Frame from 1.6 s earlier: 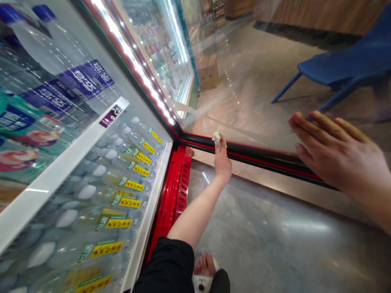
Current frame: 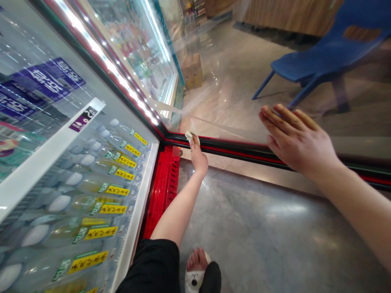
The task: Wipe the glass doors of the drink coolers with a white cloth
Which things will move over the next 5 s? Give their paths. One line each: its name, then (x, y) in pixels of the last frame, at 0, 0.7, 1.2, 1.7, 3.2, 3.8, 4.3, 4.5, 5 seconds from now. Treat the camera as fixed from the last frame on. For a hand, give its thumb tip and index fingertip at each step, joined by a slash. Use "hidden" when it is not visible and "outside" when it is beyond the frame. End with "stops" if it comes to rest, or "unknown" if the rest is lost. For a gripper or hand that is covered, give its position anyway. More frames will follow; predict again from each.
white cloth: (190, 137) (220, 137) (243, 146) (263, 149) (322, 153) (323, 152) (340, 159) (360, 167) (384, 172)
red-framed glass cooler door: (250, 53) (263, 47) (283, 32) (330, 9) outside outside outside outside outside
left hand: (200, 154)/(198, 134) (207, 146)/(222, 141) (224, 148)/(241, 149) (243, 149)/(263, 153) (287, 155)/(308, 153) (293, 157)/(324, 155) (308, 163)/(344, 162) (323, 167)/(355, 167) (340, 170)/(377, 173)
right hand: (268, 134)/(265, 112) (281, 140)/(280, 117) (295, 145)/(294, 123) (350, 169)/(361, 147) outside outside outside outside outside

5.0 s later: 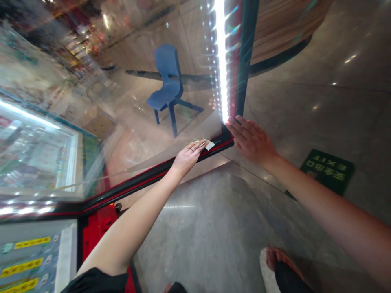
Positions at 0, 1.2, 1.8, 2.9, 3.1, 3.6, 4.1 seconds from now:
white cloth: (208, 145) (216, 127) (208, 83) outside hidden hidden hidden
red-framed glass cooler door: (119, 61) (108, 52) outside hidden hidden outside outside
left hand: (196, 155)/(208, 146) (209, 140)/(216, 132) (196, 108)/(208, 93) outside unknown
right hand: (236, 137)/(224, 122) (241, 130)/(236, 108) (230, 99)/(239, 54) unknown

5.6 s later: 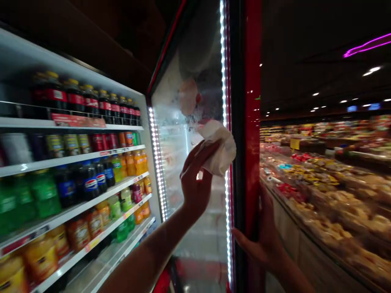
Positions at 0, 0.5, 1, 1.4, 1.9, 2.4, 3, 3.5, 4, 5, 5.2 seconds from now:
white cloth: (218, 148) outside outside outside outside outside outside outside outside (15, 88) (24, 95)
red-framed glass cooler door: (192, 195) (129, 198) (101, 223) (102, 216) (106, 194) stops
left hand: (210, 160)/(217, 145) (8, 177)/(16, 161) outside outside outside outside outside outside outside outside outside
right hand: (230, 219)/(260, 185) outside/(85, 257) outside outside outside outside outside outside outside (25, 100)/outside (34, 105)/(6, 87)

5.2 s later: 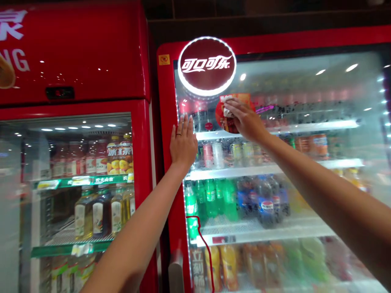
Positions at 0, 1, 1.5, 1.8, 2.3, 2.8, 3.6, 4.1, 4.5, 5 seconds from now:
white cloth: (227, 106) (241, 103) (244, 95) (241, 86) (243, 84) (247, 82) (260, 79) (256, 81) (238, 78) (250, 78)
left hand: (195, 134)/(195, 116) (222, 128)/(222, 111) (219, 129)/(220, 112) (220, 128)/(222, 111) (223, 131)/(224, 109) (225, 130)/(225, 109) (242, 108)/(244, 91) (243, 109)/(242, 93) (243, 109)/(244, 92) (243, 109)/(245, 91)
right hand: (232, 113)/(219, 102) (244, 108)/(232, 98) (247, 101)/(235, 90) (244, 92)/(235, 81) (246, 90)/(239, 78) (249, 89)/(241, 77) (260, 86)/(249, 76) (255, 87)/(245, 76) (241, 83)/(229, 74) (252, 82)/(239, 75)

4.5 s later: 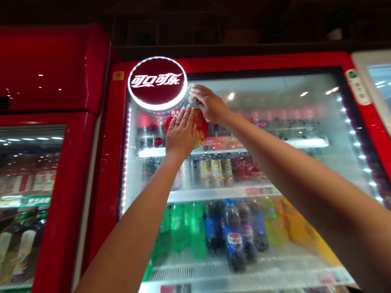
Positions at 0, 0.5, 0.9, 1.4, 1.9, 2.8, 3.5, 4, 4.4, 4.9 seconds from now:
white cloth: (193, 96) (204, 96) (215, 88) (216, 83) (225, 78) (238, 84) (242, 76) (247, 81) (246, 93) (244, 87)
left hand: (194, 126)/(197, 109) (194, 126)/(198, 108) (209, 124)/(211, 107) (213, 125)/(213, 108) (213, 125)/(211, 109) (218, 124)/(218, 106) (231, 124)/(229, 107) (230, 123)/(228, 107) (231, 124)/(229, 107) (231, 124)/(231, 106)
right hand: (196, 101)/(185, 92) (205, 100)/(195, 93) (213, 98)/(205, 90) (216, 91)/(206, 82) (223, 85)/(214, 76) (237, 93)/(227, 84) (240, 83)/(230, 74) (247, 90)/(236, 81) (250, 101)/(237, 92) (244, 95)/(234, 86)

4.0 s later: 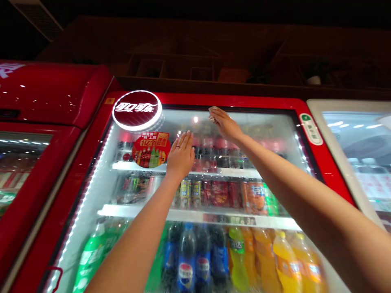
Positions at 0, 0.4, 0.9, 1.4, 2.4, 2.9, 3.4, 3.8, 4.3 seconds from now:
white cloth: (213, 114) (210, 124) (210, 119) (213, 114) (225, 111) (227, 112) (234, 112) (236, 115) (243, 113)
left hand: (192, 148)/(193, 134) (192, 148)/(194, 134) (192, 149)/(195, 133) (192, 149)/(194, 135) (218, 152)/(218, 137) (218, 152)/(218, 137) (224, 150)/(226, 134) (226, 148)/(227, 132) (227, 148)/(226, 133)
right hand: (214, 121)/(205, 113) (213, 131)/(203, 122) (210, 125)/(202, 117) (214, 120)/(206, 111) (223, 118)/(215, 109) (226, 119)/(218, 111) (231, 117)/(224, 109) (233, 120)/(226, 113) (240, 120)/(232, 113)

